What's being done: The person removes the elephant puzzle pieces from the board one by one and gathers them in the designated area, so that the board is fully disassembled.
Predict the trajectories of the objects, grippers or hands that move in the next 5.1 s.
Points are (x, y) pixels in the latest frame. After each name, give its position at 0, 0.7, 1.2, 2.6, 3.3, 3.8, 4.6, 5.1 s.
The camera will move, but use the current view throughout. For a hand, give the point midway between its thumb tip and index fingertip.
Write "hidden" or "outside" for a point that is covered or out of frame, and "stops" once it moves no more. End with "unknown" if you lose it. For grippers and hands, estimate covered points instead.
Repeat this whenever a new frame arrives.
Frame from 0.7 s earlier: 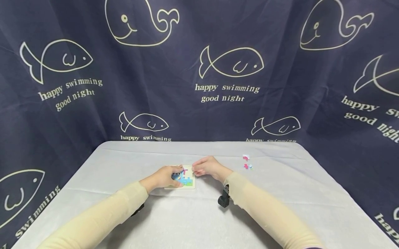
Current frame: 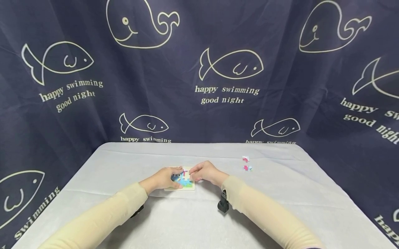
blue and green puzzle piece: (188, 184) (188, 184) (187, 183) (187, 183) (188, 181) (191, 177) (198, 174) (203, 173)
right hand: (193, 177) (193, 181) (193, 181) (193, 180) (192, 177) (193, 173) (202, 171) (207, 170)

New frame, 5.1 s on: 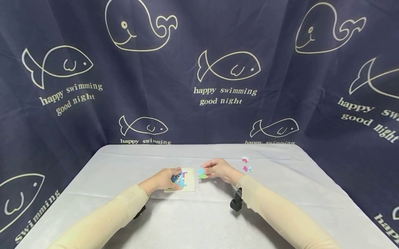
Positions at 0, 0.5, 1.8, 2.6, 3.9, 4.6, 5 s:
blue and green puzzle piece: (202, 174) (207, 173) (222, 170) (243, 171) (252, 179) stops
right hand: (207, 171) (211, 170) (227, 167) (248, 168) (257, 178) stops

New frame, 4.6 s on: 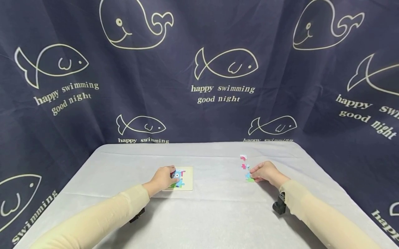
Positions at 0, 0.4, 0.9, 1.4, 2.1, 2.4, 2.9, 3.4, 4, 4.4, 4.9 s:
right hand: (255, 177) (255, 177) (254, 176) (255, 175) (255, 177) (255, 177) (250, 170) (243, 169) (235, 167) (227, 164) (218, 163)

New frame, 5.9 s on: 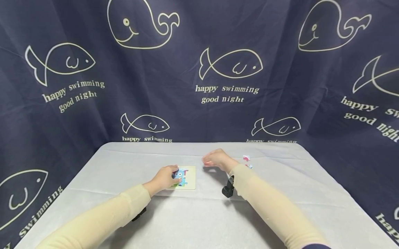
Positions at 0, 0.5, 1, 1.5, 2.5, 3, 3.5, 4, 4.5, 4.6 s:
right hand: (207, 161) (198, 164) (193, 169) (193, 171) (190, 172) (191, 171) (193, 171) (190, 170) stops

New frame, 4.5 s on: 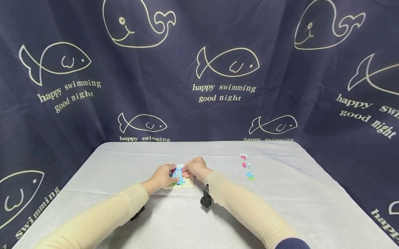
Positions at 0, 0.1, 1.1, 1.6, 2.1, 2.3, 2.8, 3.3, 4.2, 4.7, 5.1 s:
pale blue, white and pink puzzle piece: (181, 167) (181, 167) (181, 165) (185, 161) (193, 158) (196, 157) (206, 155) (215, 153) (227, 153) (228, 154) (229, 156)
right hand: (187, 170) (187, 170) (189, 167) (193, 161) (201, 158) (205, 157) (214, 154) (224, 152) (236, 153) (238, 154) (241, 153)

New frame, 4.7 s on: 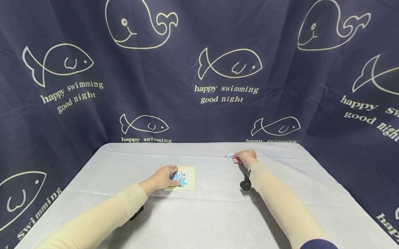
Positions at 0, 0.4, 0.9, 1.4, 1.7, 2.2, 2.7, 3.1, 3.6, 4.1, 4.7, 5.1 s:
right hand: (240, 156) (244, 154) (240, 152) (236, 153) (233, 153) (231, 153) (226, 153) (222, 153) (216, 155) (211, 156) (205, 159) (201, 160)

